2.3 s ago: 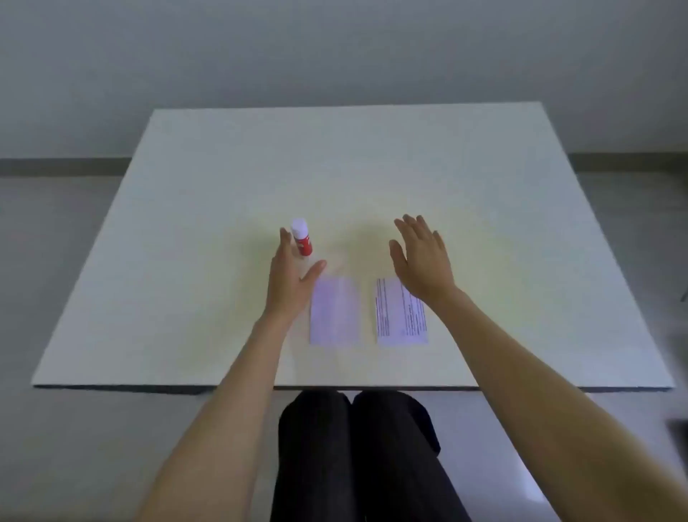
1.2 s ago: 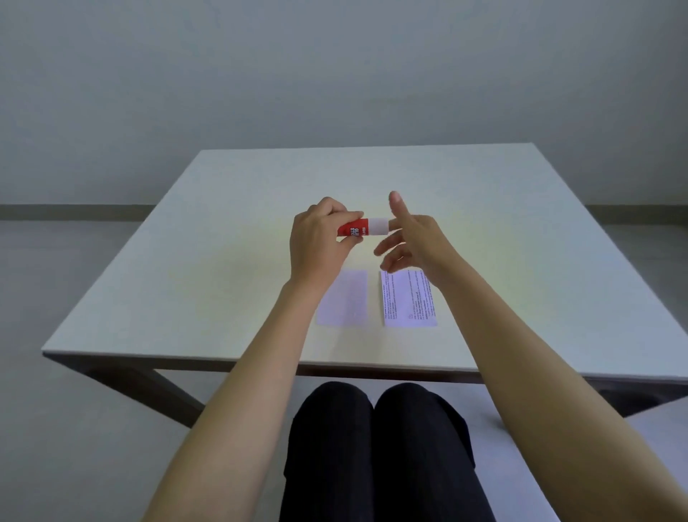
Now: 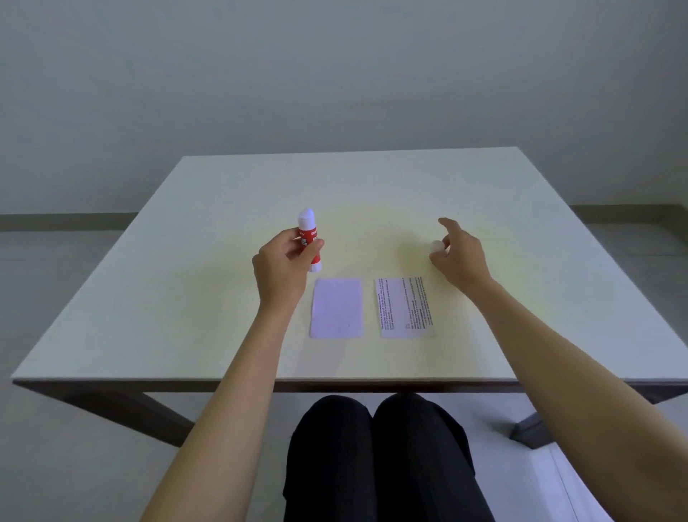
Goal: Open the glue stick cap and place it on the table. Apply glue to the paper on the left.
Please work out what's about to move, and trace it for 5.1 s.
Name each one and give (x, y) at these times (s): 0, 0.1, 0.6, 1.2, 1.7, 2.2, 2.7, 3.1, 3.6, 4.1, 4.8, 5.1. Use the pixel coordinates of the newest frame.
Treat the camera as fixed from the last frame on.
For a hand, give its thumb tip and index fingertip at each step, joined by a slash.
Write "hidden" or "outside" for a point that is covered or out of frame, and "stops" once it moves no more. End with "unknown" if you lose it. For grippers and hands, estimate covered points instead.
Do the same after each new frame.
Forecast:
red and white glue stick: (311, 241) (314, 242) (334, 246) (351, 238) (356, 243) (402, 251) (352, 276) (338, 298) (344, 304) (352, 307) (384, 306) (394, 295)
left hand: (316, 240)/(314, 248) (321, 239)/(316, 245) (342, 238)/(336, 242) (363, 233)/(353, 235) (359, 242)/(363, 238) (317, 315)/(313, 276) (329, 322)/(321, 273) stops
right hand: (442, 247)/(441, 223) (435, 251)/(445, 219) (365, 246)/(355, 259) (375, 234)/(366, 270) (367, 250)/(380, 281) (409, 243)/(404, 253) (340, 276)/(340, 276) (326, 303)/(324, 302) (333, 307)/(329, 308) (340, 310)/(338, 309) (372, 308)/(370, 307) (383, 299)/(381, 300)

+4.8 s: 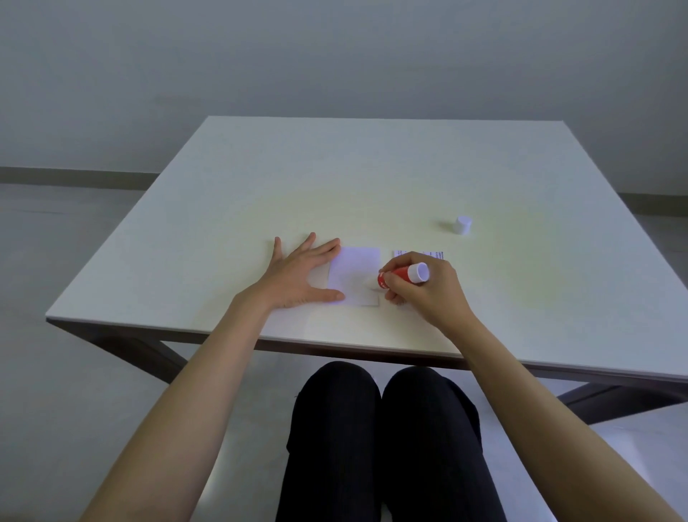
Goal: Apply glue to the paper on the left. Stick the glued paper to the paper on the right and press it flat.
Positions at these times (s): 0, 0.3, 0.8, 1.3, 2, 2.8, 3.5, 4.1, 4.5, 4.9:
red and white glue stick: (401, 277) (412, 267) (404, 240) (389, 246) (379, 241) (307, 205) stops
blank white paper: (355, 277) (355, 277) (355, 277) (355, 277) (355, 277) (355, 277) (355, 277) (326, 299) (427, 201) (421, 237)
left hand: (345, 293)/(339, 241) (344, 294)/(339, 243) (344, 294)/(340, 242) (345, 297)/(339, 240) (388, 232)/(387, 234) (307, 197)/(308, 208) (305, 207)/(255, 180) (298, 198)/(305, 204) (355, 225)/(365, 236) (387, 228)/(388, 226)
right hand: (389, 279)/(386, 278) (401, 270)/(399, 272) (396, 243)/(393, 247) (377, 251)/(376, 250) (383, 245)/(374, 242) (408, 253)/(408, 247) (311, 352)/(342, 300) (355, 327)/(356, 332) (452, 222)/(450, 224) (441, 258)/(443, 259)

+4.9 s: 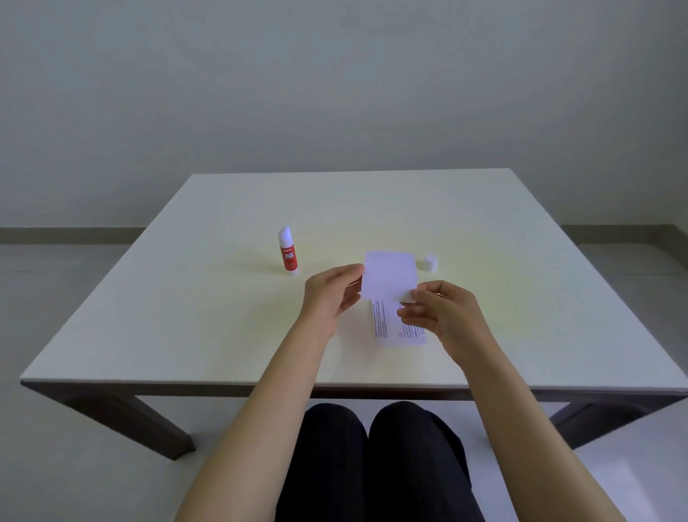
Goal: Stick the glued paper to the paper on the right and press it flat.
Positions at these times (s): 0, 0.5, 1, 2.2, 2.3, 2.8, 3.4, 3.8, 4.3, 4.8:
blank white paper: (389, 277) (397, 302) (399, 310) (400, 312) (399, 312) (398, 315) (376, 311) (375, 306) stops
left hand: (362, 270)/(362, 268) (372, 304)/(356, 293) (374, 314)/(356, 298) (377, 320)/(359, 305) (378, 320)/(359, 303) (388, 338)/(381, 293) (367, 335)/(363, 290) (365, 332)/(362, 289) stops
right hand: (412, 295)/(414, 295) (421, 307)/(427, 314) (425, 315)/(428, 320) (430, 319)/(429, 318) (429, 317)/(429, 314) (422, 313)/(415, 300) (399, 318)/(403, 322) (361, 335)/(359, 307) (362, 331)/(362, 300) (373, 346)/(372, 309)

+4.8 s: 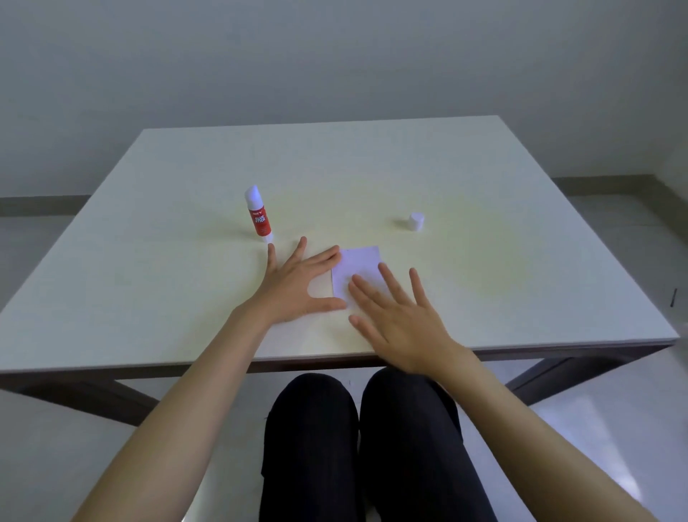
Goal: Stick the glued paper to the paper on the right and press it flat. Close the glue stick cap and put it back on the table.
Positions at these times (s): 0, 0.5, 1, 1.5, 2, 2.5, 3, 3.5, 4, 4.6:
red and white glue stick: (259, 215) (259, 215) (259, 215) (259, 215) (259, 215) (259, 215) (259, 215) (259, 215) (338, 229) (367, 226)
left hand: (349, 301)/(341, 248) (347, 300)/(341, 248) (347, 300)/(340, 249) (348, 301)/(341, 249) (346, 299)/(339, 250) (348, 299)/(340, 249) (349, 301)/(340, 250) (266, 216)/(229, 201) (347, 222)/(347, 220) (374, 216)/(371, 214)
right hand: (355, 315)/(353, 274) (362, 320)/(364, 276) (356, 297)/(345, 262) (339, 302)/(337, 263) (360, 327)/(363, 275) (347, 307)/(343, 264) (341, 300)/(340, 258) (357, 271)/(365, 231) (387, 234)/(375, 239) (368, 248)/(386, 241)

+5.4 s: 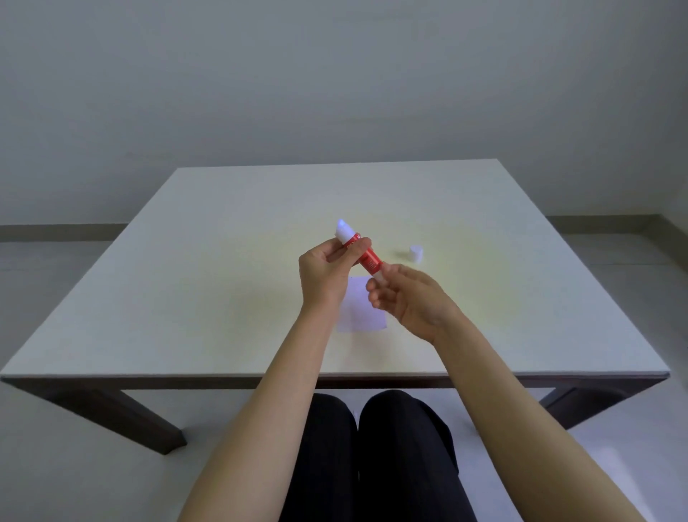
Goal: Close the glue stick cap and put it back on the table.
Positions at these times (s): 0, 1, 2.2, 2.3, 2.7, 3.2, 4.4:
red and white glue stick: (363, 253) (361, 251) (318, 258) (321, 256) (329, 259) (337, 268) (296, 241)
white glue stick cap: (415, 254) (415, 254) (395, 240) (384, 244) (368, 249) (362, 264) (296, 223)
left hand: (367, 240)/(365, 246) (367, 238)/(364, 246) (319, 263)/(318, 246) (321, 262)/(321, 244) (329, 263)/(328, 243) (339, 269)/(340, 248) (308, 249)/(292, 245)
right hand: (380, 264)/(375, 275) (371, 277)/(383, 279) (397, 237)/(394, 228) (387, 245)/(380, 234) (371, 251)/(365, 236) (366, 248)/(364, 234) (373, 260)/(376, 296)

